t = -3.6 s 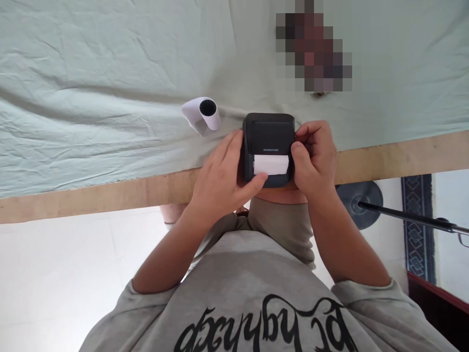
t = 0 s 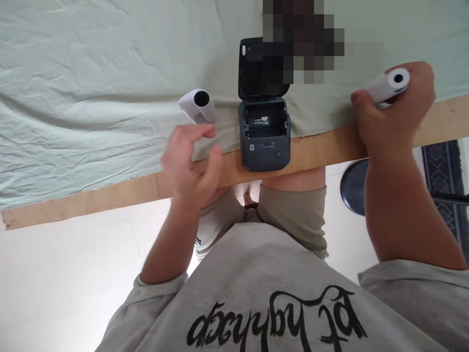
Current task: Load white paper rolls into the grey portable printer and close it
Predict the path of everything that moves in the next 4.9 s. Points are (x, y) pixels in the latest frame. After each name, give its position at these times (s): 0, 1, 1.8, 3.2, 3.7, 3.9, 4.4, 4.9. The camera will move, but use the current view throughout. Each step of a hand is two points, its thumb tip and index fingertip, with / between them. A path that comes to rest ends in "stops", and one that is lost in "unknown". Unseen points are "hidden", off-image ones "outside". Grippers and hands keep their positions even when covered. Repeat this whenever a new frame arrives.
grey portable printer: (265, 132) (265, 132) (263, 131) (261, 113) (265, 129) stops
white paper roll with wide black core: (202, 106) (247, 151) (301, 102) (264, 133) stops
white paper roll with narrow core: (387, 87) (373, 87) stops
left hand: (216, 145)/(215, 126) (261, 166)/(225, 160) (262, 144)/(246, 112) (263, 155)/(245, 108) (261, 149)/(245, 106) (253, 128)/(244, 111) (257, 142)/(244, 115) (270, 174)/(239, 124)

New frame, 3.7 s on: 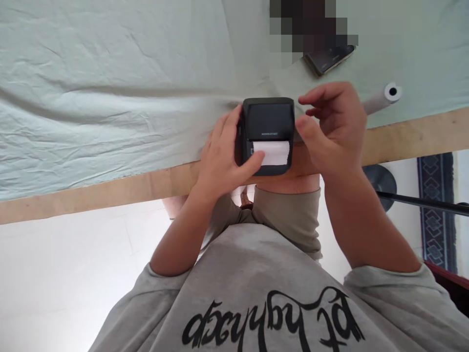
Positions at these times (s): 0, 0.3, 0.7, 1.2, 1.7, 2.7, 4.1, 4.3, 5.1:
white paper roll with wide black core: (267, 137) (267, 137) (267, 137) (267, 137) (267, 137) (267, 137) (335, 93) (312, 95) (311, 94)
left hand: (263, 154)/(249, 108) (256, 132)/(247, 113) (259, 147)/(247, 117) (270, 179)/(241, 125) (270, 175)/(247, 124) (271, 172)/(245, 127) (270, 169)/(244, 126) (270, 169)/(245, 126) (267, 170)/(241, 127)
right hand: (294, 122)/(299, 107) (272, 121)/(271, 106) (284, 126)/(284, 99) (293, 122)/(289, 100) (288, 127)/(289, 94) (284, 86)/(300, 82) (304, 108)/(314, 95) (301, 112)/(308, 87) (352, 114)/(385, 77)

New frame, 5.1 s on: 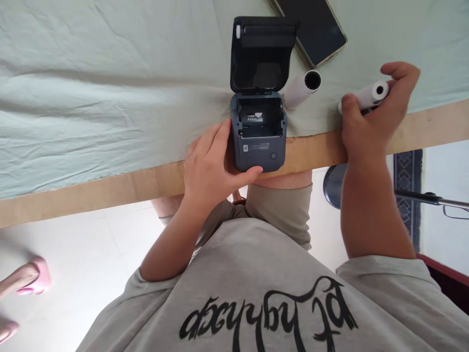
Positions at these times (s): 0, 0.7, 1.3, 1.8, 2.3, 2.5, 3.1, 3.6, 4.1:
grey portable printer: (259, 127) (256, 130) (258, 110) (264, 109) (263, 127) (261, 137) (257, 148) stops
white paper roll with narrow core: (366, 97) (282, 108) (258, 129) (264, 134) hidden hidden hidden hidden hidden
left hand: (259, 168)/(231, 122) (262, 168)/(234, 122) (264, 169)/(234, 123) (255, 77)/(251, 53) (287, 36)/(277, 15) (302, 71)/(283, 67) (291, 95)/(269, 101) (293, 90)/(273, 105) (291, 91)/(268, 105)
right hand: (341, 110)/(373, 73) (278, 128)/(278, 87) (267, 145)/(259, 146) (272, 165)/(258, 155) (273, 162)/(260, 156) (278, 161)/(264, 158) (303, 144)/(306, 142) (297, 140)/(304, 138) (293, 150)/(302, 151)

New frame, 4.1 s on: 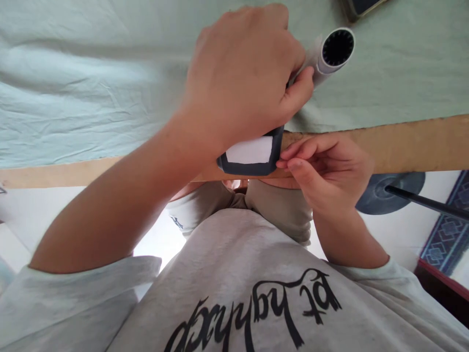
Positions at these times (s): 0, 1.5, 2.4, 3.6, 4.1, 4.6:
grey portable printer: (252, 143) (254, 144) (261, 141) (249, 123) (252, 121) (250, 125)
left hand: (300, 68)/(273, 85) (300, 68)/(283, 78) (297, 69)/(293, 65) (252, 180)/(222, 98) (252, 177)/(227, 108) (247, 178)/(223, 112)
right hand: (283, 161)/(294, 164) (281, 161)/(286, 164) (280, 170)/(290, 165) (272, 153)/(282, 105) unknown

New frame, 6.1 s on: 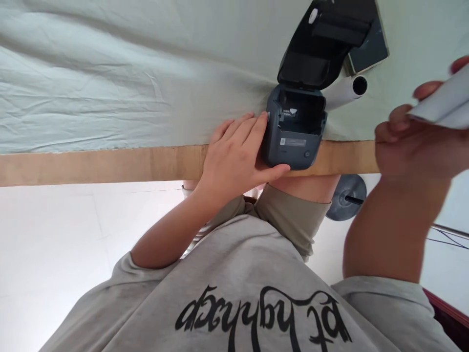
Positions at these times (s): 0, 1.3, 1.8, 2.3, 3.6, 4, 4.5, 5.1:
grey portable printer: (295, 125) (296, 124) (295, 124) (293, 126) (291, 126) (295, 103) (305, 101) (302, 121)
white paper roll with wide black core: (346, 92) (346, 91) (339, 107) hidden (308, 104) (306, 121) (307, 126) hidden
white paper roll with narrow core: (445, 104) (387, 100) stops
left hand: (290, 167)/(269, 119) (288, 167)/(266, 120) (286, 166)/(264, 119) (284, 162)/(264, 118) (284, 165)/(267, 116) (281, 164)/(266, 118) (290, 99)/(274, 58) (398, 2)/(351, 16)
right hand: (451, 96)/(420, 75) (319, 118)/(360, 73) (326, 126)/(333, 92) unknown

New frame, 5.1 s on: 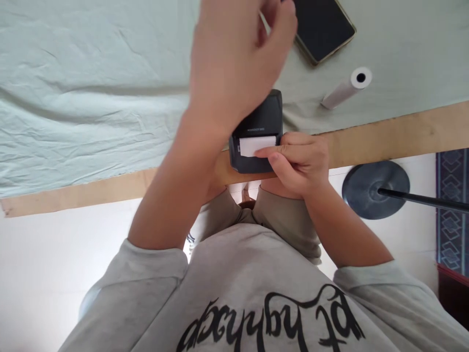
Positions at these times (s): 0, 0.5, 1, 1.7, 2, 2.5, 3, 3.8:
grey portable printer: (256, 128) (256, 151) (257, 141) (255, 130) (255, 130) (256, 131) (256, 130) (255, 119)
left hand: (285, 7)/(273, 22) (294, 71)/(282, 88) (298, 63)/(275, 89) (263, 180)/(231, 114) (261, 179)/(231, 120) (259, 177)/(231, 119) (259, 175)/(234, 121) (248, 163)/(231, 124)

